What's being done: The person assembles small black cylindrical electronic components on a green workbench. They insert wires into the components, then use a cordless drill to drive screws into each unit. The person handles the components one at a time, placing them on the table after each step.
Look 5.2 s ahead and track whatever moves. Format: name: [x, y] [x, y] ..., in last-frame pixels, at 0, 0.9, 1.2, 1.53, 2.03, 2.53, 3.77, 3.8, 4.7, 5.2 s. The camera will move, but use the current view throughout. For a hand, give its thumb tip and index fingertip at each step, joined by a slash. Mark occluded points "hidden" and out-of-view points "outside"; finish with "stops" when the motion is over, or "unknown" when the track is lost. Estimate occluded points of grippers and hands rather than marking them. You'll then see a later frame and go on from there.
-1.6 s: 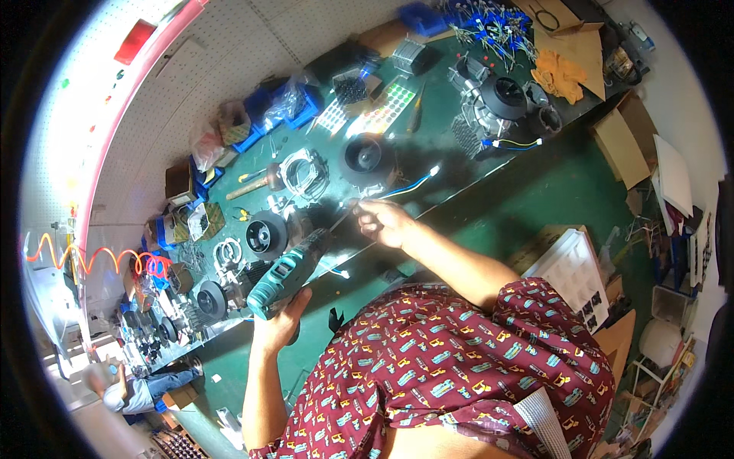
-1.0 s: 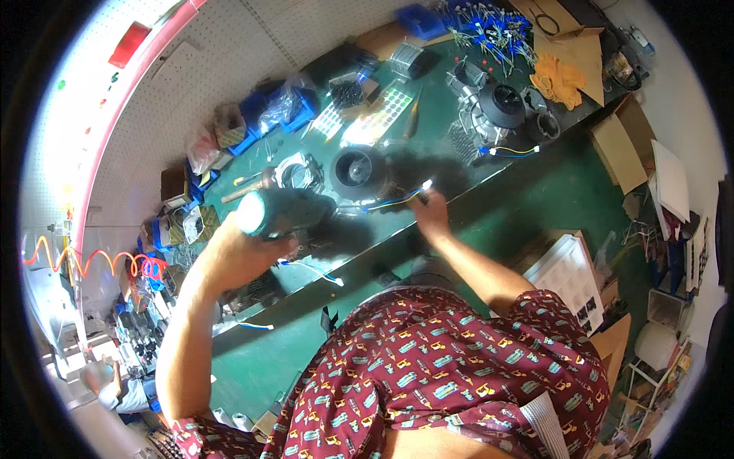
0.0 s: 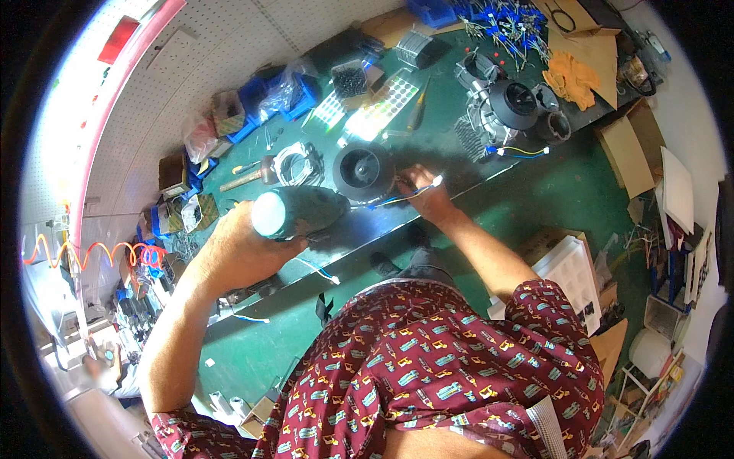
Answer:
teal cordless drill: [296, 213] [261, 241] [269, 252] [267, 253] [266, 184] [325, 154] [374, 122] [369, 118] [262, 308] [288, 320]
left hand: [302, 244]/[299, 218] [284, 273]/[275, 245] [294, 278]/[288, 263] [294, 278]/[287, 268] [284, 220]/[280, 187] [326, 192]/[320, 167] [364, 164]/[362, 132] [363, 159]/[363, 129] [283, 317]/[279, 303] [312, 324]/[304, 315]
right hand: [401, 186]/[402, 175] [422, 200]/[423, 192] [410, 201]/[406, 195] [411, 197]/[402, 190] [399, 177]/[390, 168] [397, 176]/[392, 157] [376, 181]/[387, 150] [377, 180]/[388, 150] [380, 99]/[368, 96] [382, 98]/[372, 99]

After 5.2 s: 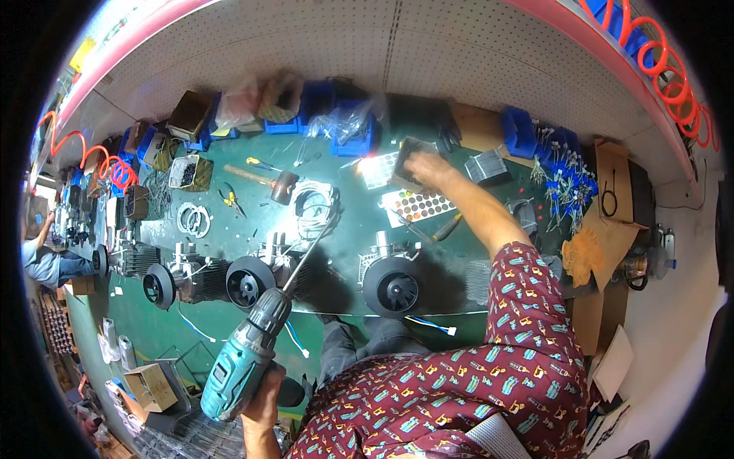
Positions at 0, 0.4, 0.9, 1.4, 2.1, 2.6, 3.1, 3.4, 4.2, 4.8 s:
teal cordless drill: [247, 356] [245, 350] [238, 334] [212, 329] [214, 328] [214, 327] [216, 323] [219, 316] [256, 279] [290, 234]
handful of small black screws: hidden [421, 153] [428, 155] [414, 256] [354, 313] [349, 300] [340, 295] [344, 295] hidden hidden
left hand: [273, 374]/[262, 355] [272, 367]/[261, 349] [266, 354]/[257, 335] [236, 351]/[233, 334] [231, 352]/[229, 334] [232, 351]/[230, 332] [232, 345]/[229, 331] [235, 341]/[233, 321] [271, 309]/[273, 280] [289, 272]/[298, 237]
right hand: [419, 173]/[410, 167] [416, 155]/[418, 150] [436, 138]/[427, 141] [419, 237]/[410, 227] [360, 300]/[354, 293] [356, 294]/[351, 279] [355, 281]/[346, 279] [357, 274]/[347, 273] [358, 243]/[359, 233] [390, 284]/[393, 283]

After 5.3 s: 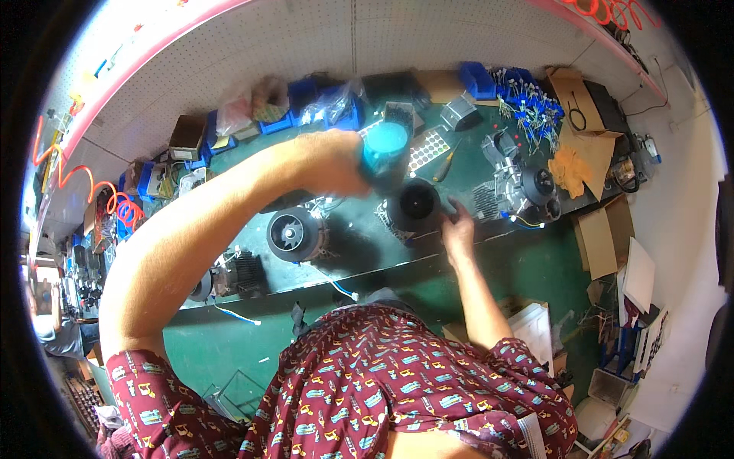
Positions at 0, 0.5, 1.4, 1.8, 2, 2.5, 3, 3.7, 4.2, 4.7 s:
teal cordless drill: [384, 153] [378, 159] [377, 175] [299, 154] [269, 192] [279, 246] [265, 259] [266, 199] [271, 187] [289, 191]
metal motor with black cylindrical fan: [412, 205] [415, 207] [412, 211] [415, 204] [445, 200] stops
metal motor with black cylindrical fan: [297, 233] [297, 233] [297, 233] [297, 233] [297, 233] [297, 233] [297, 233] [329, 230] [319, 234] [316, 236]
handful of small black screws: hidden hidden hidden hidden [464, 234] [426, 242] [398, 230] hidden hidden hidden
left hand: [359, 192]/[364, 166] [353, 192]/[350, 170] [347, 202]/[343, 177] [307, 194]/[306, 160] [284, 231]/[278, 196] [299, 277]/[295, 260] [288, 288]/[284, 270] [273, 239]/[277, 207] [276, 222]/[282, 184] [285, 226]/[290, 192]
right hand: [444, 218]/[449, 200] [434, 224]/[433, 212] [429, 226]/[427, 217] [450, 221]/[447, 211] [468, 223]/[467, 216] [432, 220]/[424, 226] [404, 205]/[393, 212] [349, 203]/[342, 206] [348, 214]/[330, 209] [340, 223]/[332, 208]

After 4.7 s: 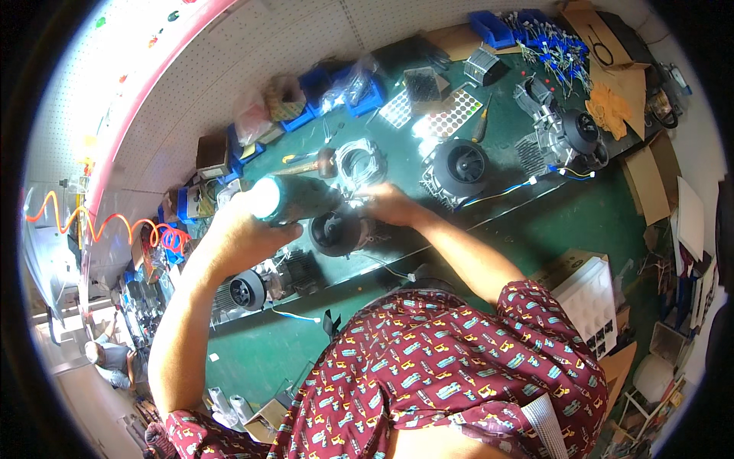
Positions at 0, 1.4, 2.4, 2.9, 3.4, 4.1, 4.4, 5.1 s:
teal cordless drill: [289, 199] [261, 237] [253, 340] [253, 333] [248, 319] [251, 264] [253, 263] [266, 268]
metal motor with black cylindrical fan: [341, 228] [367, 216] [333, 225] stops
handful of small black screws: hidden hidden [346, 293] [335, 274] [339, 271] hidden hidden hidden
left hand: [292, 233]/[291, 198] [287, 265]/[270, 232] [272, 355]/[268, 342] [270, 343]/[265, 332] [265, 333]/[260, 317] [253, 292]/[250, 271] [254, 292]/[253, 269] [259, 295]/[258, 273]
right hand: [364, 211]/[354, 197] [388, 187]/[379, 174] [343, 273]/[340, 275] [326, 257]/[320, 258] [330, 258]/[328, 259] [378, 239]/[386, 231] stops

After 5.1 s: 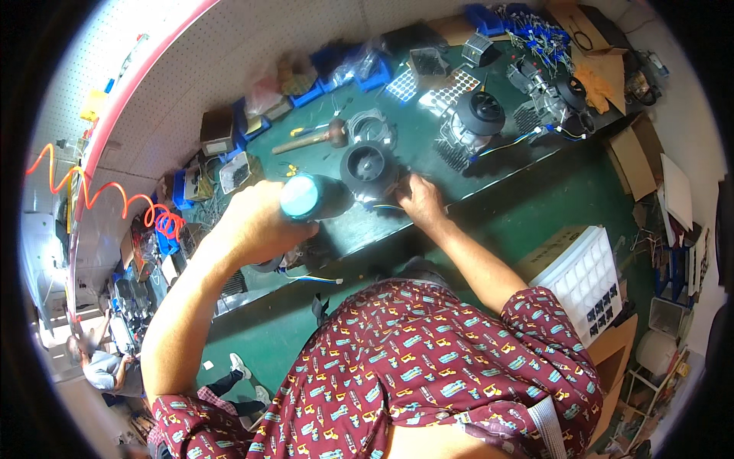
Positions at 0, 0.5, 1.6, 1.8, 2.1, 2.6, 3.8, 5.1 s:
teal cordless drill: [312, 197] [282, 247] [301, 259] [296, 260] [301, 255] [347, 174] [376, 169] [267, 244]
metal motor with black cylindrical fan: [370, 172] [367, 171] [367, 171] [367, 171] [367, 171] [374, 181] [388, 194] [373, 170]
left hand: [302, 229]/[299, 207] [305, 273]/[301, 247] [324, 282]/[320, 258] [322, 282]/[317, 259] [325, 271]/[321, 248] [342, 209]/[333, 185] [354, 194]/[348, 174] [297, 266]/[285, 244]
right hand: [401, 191]/[407, 184] [424, 196]/[418, 190] [420, 192]/[417, 191] [419, 193]/[416, 193] [412, 193]/[407, 190] [402, 194]/[394, 192] [396, 196]/[406, 191] [439, 25]/[442, 20]

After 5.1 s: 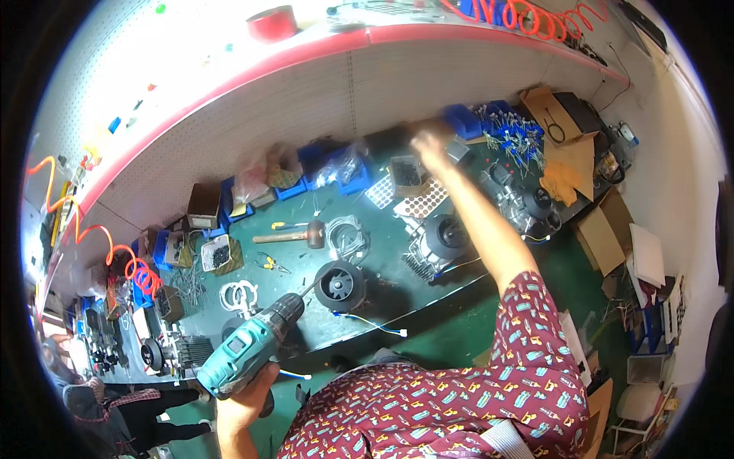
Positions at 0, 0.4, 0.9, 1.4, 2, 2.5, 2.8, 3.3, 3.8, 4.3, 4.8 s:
teal cordless drill: [247, 349] [211, 369] [173, 378] [171, 384] [179, 365] [203, 365] [198, 364] [198, 340] [229, 301] [262, 251] [302, 238]
left hand: [273, 370]/[263, 351] [236, 385]/[224, 366] [190, 389]/[187, 379] [185, 391]/[181, 382] [192, 380]/[192, 368] [220, 384]/[218, 369] [214, 383]/[213, 371] [215, 361]/[213, 344] [240, 324]/[241, 305] [252, 289]/[254, 264] [276, 277]/[283, 257]
right hand: [411, 141]/[415, 134] [364, 204]/[359, 185] [305, 283]/[309, 278] [312, 261]/[311, 258] [301, 312]/[299, 307] [314, 320]/[308, 314] [313, 327]/[307, 324] [303, 299]/[293, 295] [313, 288]/[314, 277] [350, 316]/[365, 311] [355, 300]/[369, 288]

